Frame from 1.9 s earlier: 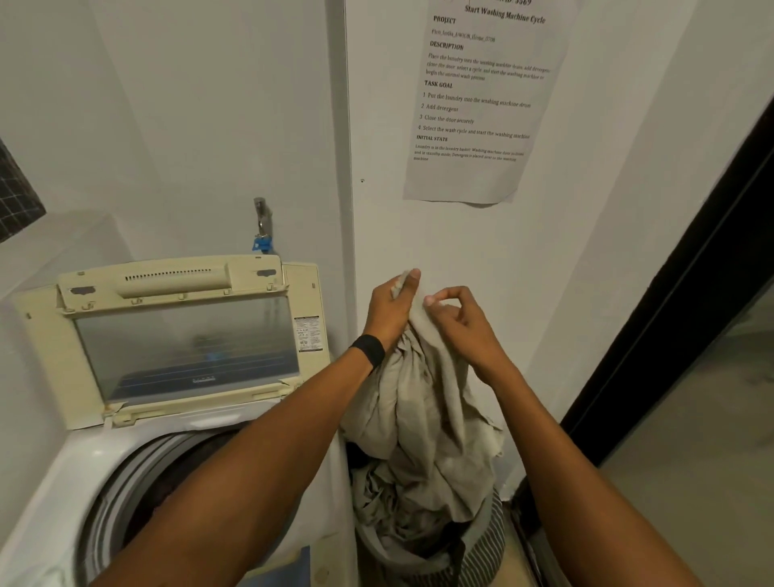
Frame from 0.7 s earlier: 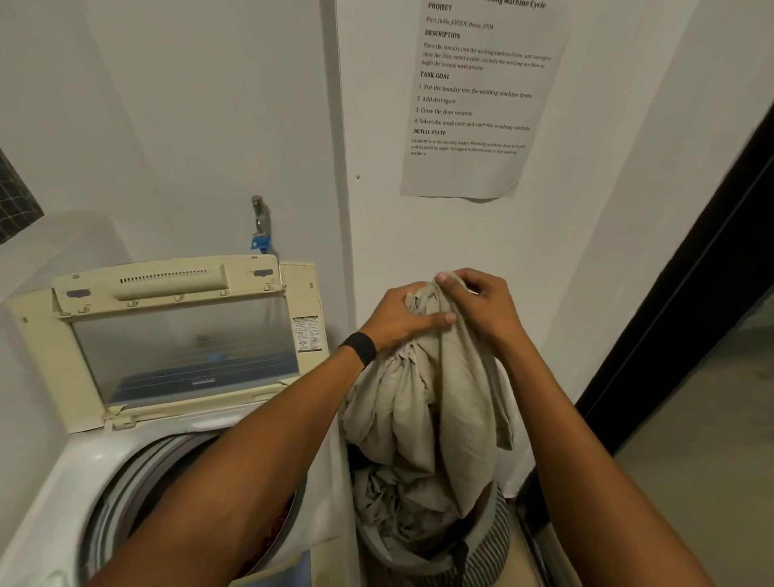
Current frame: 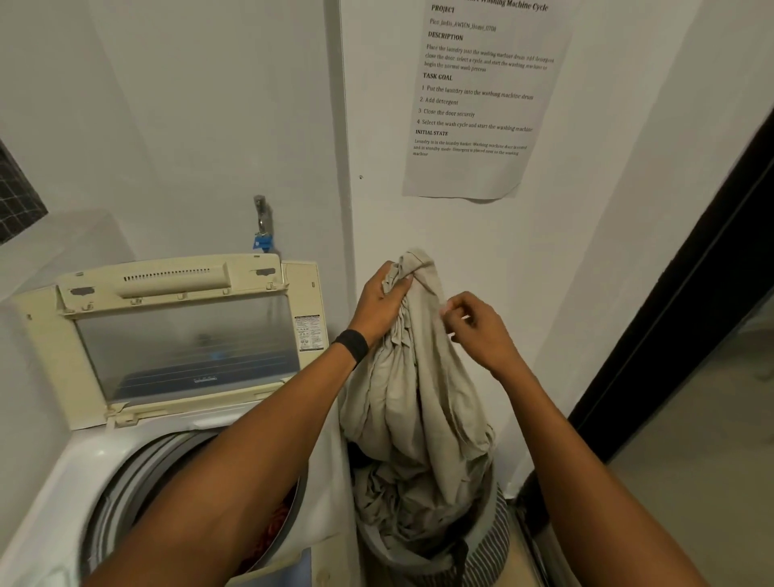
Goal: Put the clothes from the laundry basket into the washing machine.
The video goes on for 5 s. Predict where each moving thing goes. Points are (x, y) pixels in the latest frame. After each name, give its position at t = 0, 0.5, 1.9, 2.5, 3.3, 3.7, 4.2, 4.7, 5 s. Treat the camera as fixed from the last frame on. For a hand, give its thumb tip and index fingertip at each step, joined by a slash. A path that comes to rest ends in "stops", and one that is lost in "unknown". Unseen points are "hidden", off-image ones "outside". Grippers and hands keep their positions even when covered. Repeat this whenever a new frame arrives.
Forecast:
beige sheet: (415, 405) (418, 410) (423, 409) (417, 410) (400, 390) (411, 397) (429, 361) (418, 393) (428, 390)
left hand: (407, 277)/(407, 284) (442, 287)/(438, 275) (403, 270)/(401, 277) (435, 264)/(419, 270) (364, 201)/(352, 202) (395, 223)/(383, 227) (408, 205)/(390, 213) (416, 270)/(410, 254) (431, 270)/(416, 254)
right hand: (445, 310)/(445, 314) (429, 280)/(427, 280) (502, 303)/(495, 302) (456, 290)/(455, 285) (485, 286)/(489, 294) (439, 333)/(447, 331) (446, 199)/(452, 203) (445, 314)/(442, 304) (472, 249)/(475, 274)

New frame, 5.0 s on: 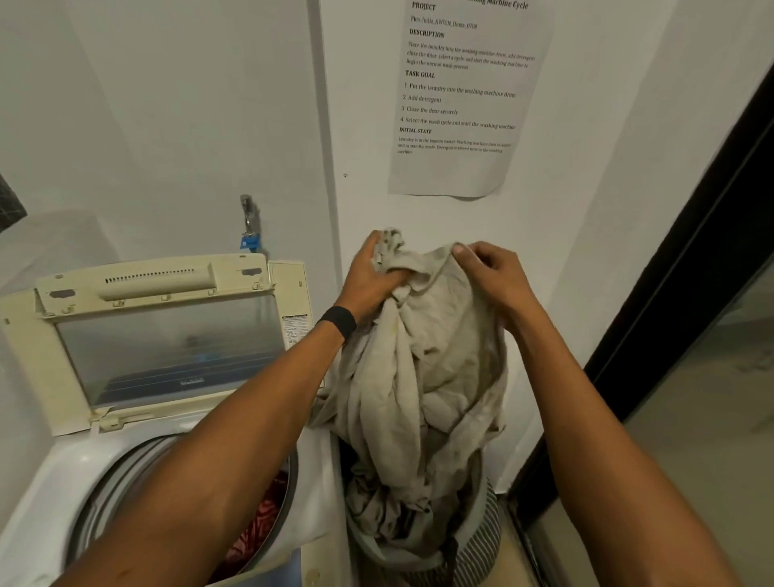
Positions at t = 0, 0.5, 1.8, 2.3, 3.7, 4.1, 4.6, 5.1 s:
beige sheet: (415, 387) (403, 394) (397, 389) (411, 371) (421, 397) (411, 380) (438, 359) (423, 362)
left hand: (416, 268)/(402, 252) (408, 271)/(405, 261) (405, 261)/(397, 229) (430, 277)/(415, 241) (445, 293)/(429, 243) (398, 229)/(388, 209) (426, 266)/(405, 226) (415, 248)/(396, 238)
right hand: (457, 246)/(461, 271) (426, 318)/(423, 314) (411, 316)/(433, 290) (448, 233)/(446, 223) (428, 278)/(426, 258) (413, 363)/(420, 346) (432, 229)/(450, 222) (407, 328)/(466, 294)

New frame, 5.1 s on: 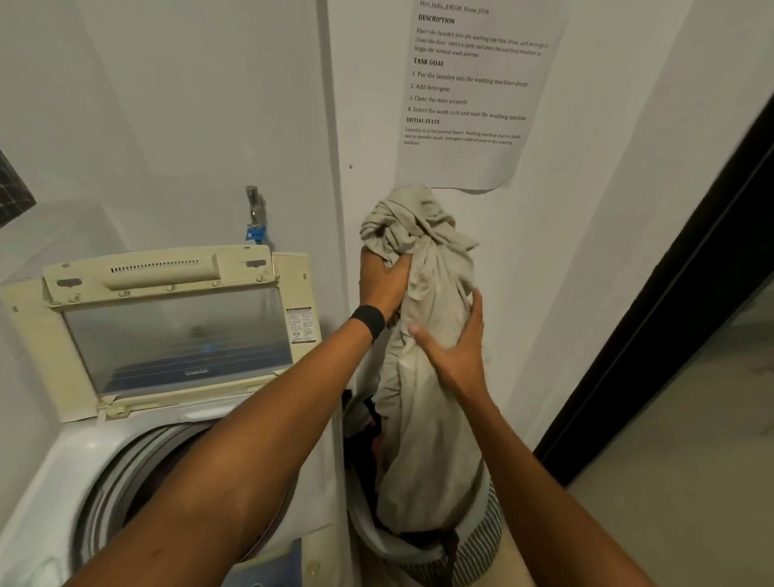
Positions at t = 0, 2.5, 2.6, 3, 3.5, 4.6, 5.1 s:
beige sheet: (426, 357) (199, 391) (186, 403) (180, 438) (205, 512) (223, 487) (223, 487)
red leaf-patterned curtain: (376, 454) (376, 454) (376, 454) (376, 454) (376, 454) (412, 443) (418, 426)
left hand: (420, 242)/(400, 231) (133, 393)/(65, 405) (114, 406)/(62, 415) (128, 442)/(138, 448) (176, 450)/(186, 448) (408, 441)/(388, 441) (412, 410)/(393, 409)

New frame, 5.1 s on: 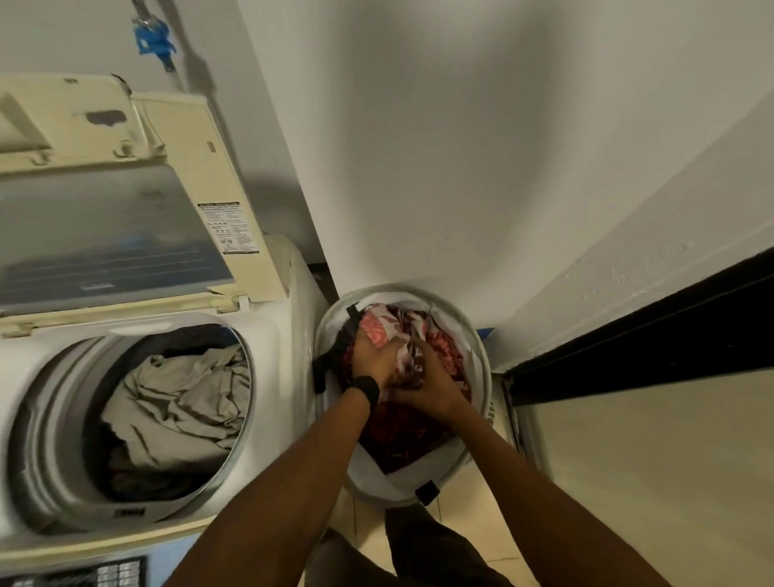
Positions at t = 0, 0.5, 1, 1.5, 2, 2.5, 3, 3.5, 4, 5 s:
red leaf-patterned curtain: (409, 357) (402, 368) (392, 363) (388, 386) (390, 397) (397, 413) (395, 405) (398, 390) (386, 403) (389, 438)
left hand: (403, 335)/(381, 327) (416, 363)/(399, 322) (356, 274)/(368, 283) (394, 326)/(370, 327) (345, 390)/(359, 390) (389, 391)/(379, 396) (381, 329)/(382, 332) (372, 282)/(384, 286) (360, 246)/(356, 248) (398, 256)/(364, 285)
right hand: (388, 398)/(410, 342) (428, 321)/(433, 316) (444, 347)/(465, 339) (397, 426)/(385, 426) (426, 405)/(433, 377) (467, 298)/(455, 307) (427, 333)/(416, 328) (466, 273)/(462, 273) (452, 240)/(453, 290) (422, 283)/(453, 319)

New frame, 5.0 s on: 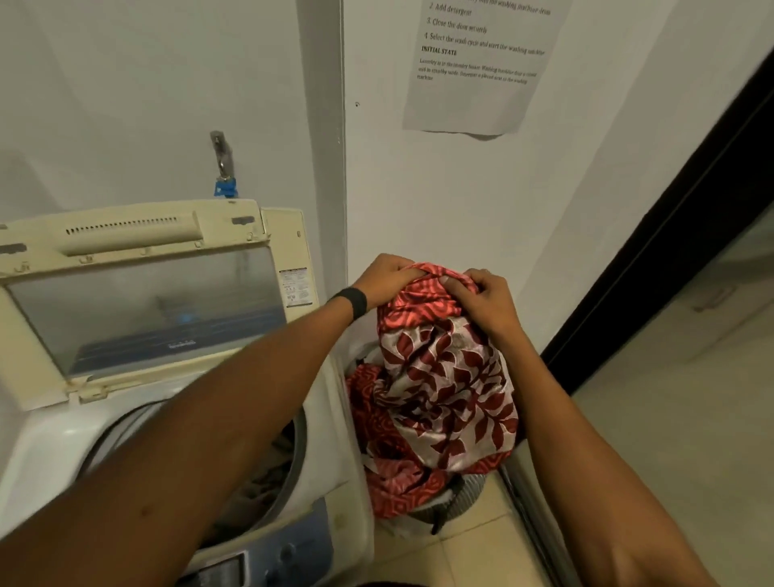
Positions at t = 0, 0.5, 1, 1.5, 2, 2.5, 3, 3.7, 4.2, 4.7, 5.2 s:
red leaf-patterned curtain: (435, 387) (433, 398) (437, 404) (421, 393) (425, 400) (421, 394) (421, 393) (431, 382) (421, 391) (414, 392) (419, 402)
right hand: (444, 277)/(461, 300) (447, 328)/(444, 330) (466, 332)/(468, 343) (454, 310)/(453, 305) (443, 268)/(447, 258) (496, 269)/(488, 266) (434, 330)/(440, 335) (454, 299)/(460, 301) (455, 325)/(462, 305) (429, 290)/(443, 276) (453, 272)/(460, 276)

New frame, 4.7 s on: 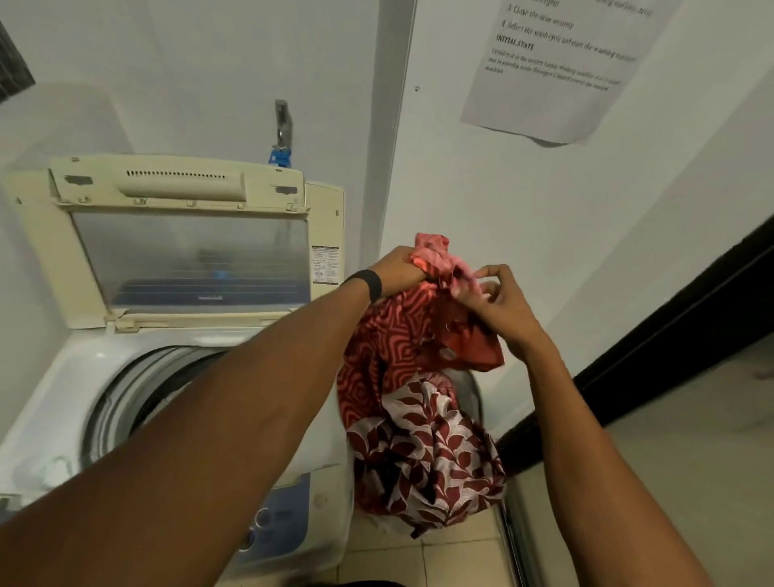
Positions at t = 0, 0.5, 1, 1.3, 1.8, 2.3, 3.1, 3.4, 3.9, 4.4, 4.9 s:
red leaf-patterned curtain: (417, 393) (420, 404) (427, 399) (430, 391) (429, 403) (430, 406) (430, 394) (436, 381) (432, 390) stops
left hand: (438, 263)/(436, 273) (472, 328)/(491, 275) (446, 227)/(437, 237) (429, 239)/(433, 232) (463, 232)/(471, 247) (436, 208)/(447, 233) (432, 210)/(429, 231) (429, 206)/(428, 228) (465, 231)/(459, 230) (434, 210)/(438, 226) (463, 249)/(462, 233)
right hand: (453, 293)/(472, 282) (484, 280)/(491, 285) (438, 327)/(442, 320) (511, 273)/(521, 286) (474, 239)/(464, 242) (471, 299)/(471, 312) (455, 298)/(460, 316) (492, 238)/(510, 259) (473, 238)/(449, 245) (461, 275)/(468, 284) (468, 235)/(484, 244)

